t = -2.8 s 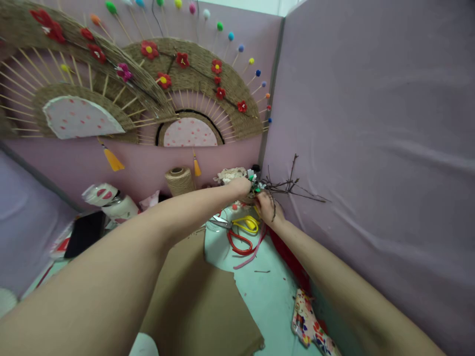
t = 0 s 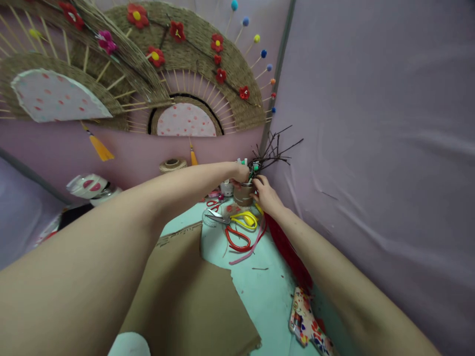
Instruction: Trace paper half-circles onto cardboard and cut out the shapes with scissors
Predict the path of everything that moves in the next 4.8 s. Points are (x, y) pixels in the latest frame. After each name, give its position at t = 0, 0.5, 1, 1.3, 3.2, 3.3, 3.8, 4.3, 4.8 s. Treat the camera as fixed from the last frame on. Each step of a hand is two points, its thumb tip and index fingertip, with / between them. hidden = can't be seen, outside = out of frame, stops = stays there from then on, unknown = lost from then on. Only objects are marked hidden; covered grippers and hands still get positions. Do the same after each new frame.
red and grey pen: hidden hidden hidden hidden hidden hidden (205, 178) outside outside
white paper half-circle: (130, 346) (130, 346) (130, 346) (130, 346) (130, 346) (130, 346) (130, 346) (130, 346) outside
left hand: (253, 185)/(249, 184) (251, 185)/(247, 184) (252, 183)/(247, 183) (249, 185)/(246, 185) (254, 182)/(250, 182) (251, 180)/(248, 184) (187, 160)/(190, 163) outside outside
right hand: (253, 194)/(251, 182) (257, 193)/(251, 182) (256, 194)/(251, 181) (257, 195)/(251, 181) (257, 195)/(253, 181) (257, 195)/(253, 181) (251, 193)/(252, 183) (233, 218)/(239, 204) outside

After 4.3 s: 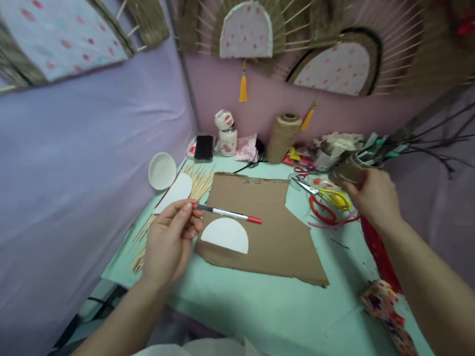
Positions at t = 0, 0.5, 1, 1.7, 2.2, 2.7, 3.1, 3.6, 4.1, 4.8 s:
red and grey pen: (226, 214) (296, 281) (258, 260) (258, 260) (249, 262) (260, 253) (257, 246) (257, 243) (251, 245) (228, 223)
white paper half-circle: (226, 234) (228, 234) (236, 234) (234, 232) (231, 230) (230, 229) (231, 230) (231, 231) (232, 232) (236, 232)
left hand: (194, 204)/(196, 204) (242, 287)/(239, 250) (246, 262)/(234, 230) (245, 258)/(233, 228) (241, 254)/(235, 228) (242, 255)/(238, 229) unknown
right hand: (339, 183)/(351, 173) (283, 267)/(278, 260) (246, 259)/(246, 247) (247, 258)/(247, 250) (246, 263)/(235, 253) (249, 254)/(246, 252) (247, 250)/(245, 251) (248, 248)/(246, 248) (242, 247)/(237, 238) (219, 221)/(215, 217)

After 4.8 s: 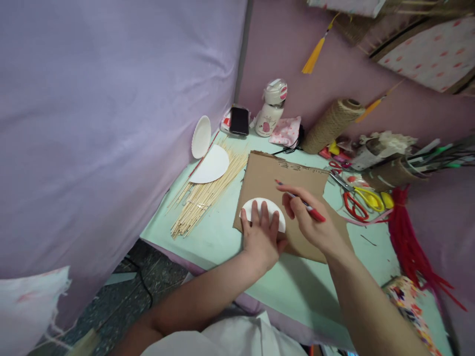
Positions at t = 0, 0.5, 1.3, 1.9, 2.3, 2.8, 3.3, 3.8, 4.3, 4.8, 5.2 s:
red and grey pen: (301, 201) (247, 194) (243, 198) (242, 198) (241, 198) (243, 196) (244, 196) (248, 192) (255, 187) (266, 184) (274, 185)
right hand: (292, 197)/(278, 192) (240, 196)/(242, 201) (236, 202)/(240, 206) (235, 202)/(241, 206) (235, 201)/(241, 206) (237, 199)/(242, 204) (237, 200)/(242, 204) (241, 195)/(245, 200) (247, 191)/(251, 195) (257, 187)/(260, 191) (265, 187)/(267, 191)

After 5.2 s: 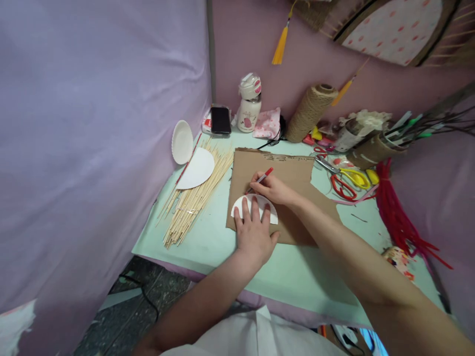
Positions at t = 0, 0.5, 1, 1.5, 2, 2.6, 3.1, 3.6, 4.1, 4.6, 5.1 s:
red and grey pen: (259, 180) (268, 182) (279, 189) (286, 198) (291, 207) (294, 221) (294, 233) (295, 238) (290, 229) stops
right hand: (250, 183)/(254, 186) (258, 185)/(260, 187) (268, 191)/(269, 194) (275, 197)/(276, 200) (281, 204)/(281, 207) (284, 215)/(286, 220) (285, 226)/(287, 231) (286, 230)/(286, 238) (283, 224)/(276, 217) stops

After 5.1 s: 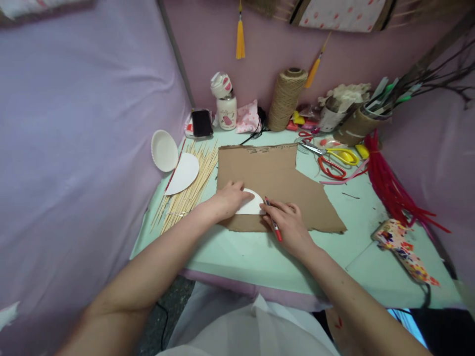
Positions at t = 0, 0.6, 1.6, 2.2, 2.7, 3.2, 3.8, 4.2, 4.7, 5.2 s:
red and grey pen: (273, 220) (245, 215) (267, 207) (285, 211) (273, 206) (258, 213) (246, 215) (245, 214) (247, 214) (252, 214)
left hand: (242, 201)/(255, 198) (239, 209)/(253, 199) (237, 207)/(250, 202) (233, 207)/(254, 198) (236, 208)/(254, 198) stops
right hand: (267, 215)/(260, 209) (235, 216)/(237, 219) (259, 205)/(259, 209) (277, 207)/(279, 212) (268, 201)/(269, 204) (250, 211)/(251, 214) (236, 216)/(236, 216) (236, 216)/(236, 215) (238, 216)/(237, 215) (244, 214)/(244, 215)

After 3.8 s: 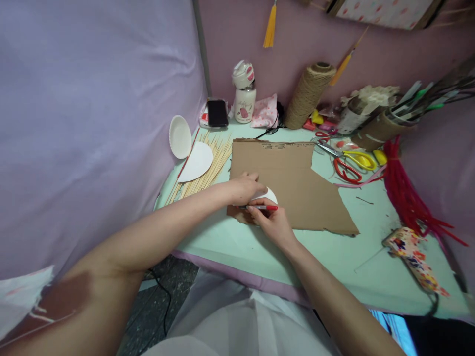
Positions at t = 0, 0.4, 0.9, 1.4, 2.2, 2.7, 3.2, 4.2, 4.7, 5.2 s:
red and grey pen: (260, 208) (259, 207) (261, 207) (266, 207) (282, 209) (296, 210) (305, 211) (262, 210) stops
right hand: (250, 208)/(249, 208) (250, 208)/(249, 207) (252, 207)/(251, 208) (259, 207)/(257, 208) (275, 208)/(274, 209) (289, 208)/(287, 210) (297, 208)/(295, 211) (255, 209)/(252, 209) (251, 209)/(250, 208) (251, 209)/(248, 208)

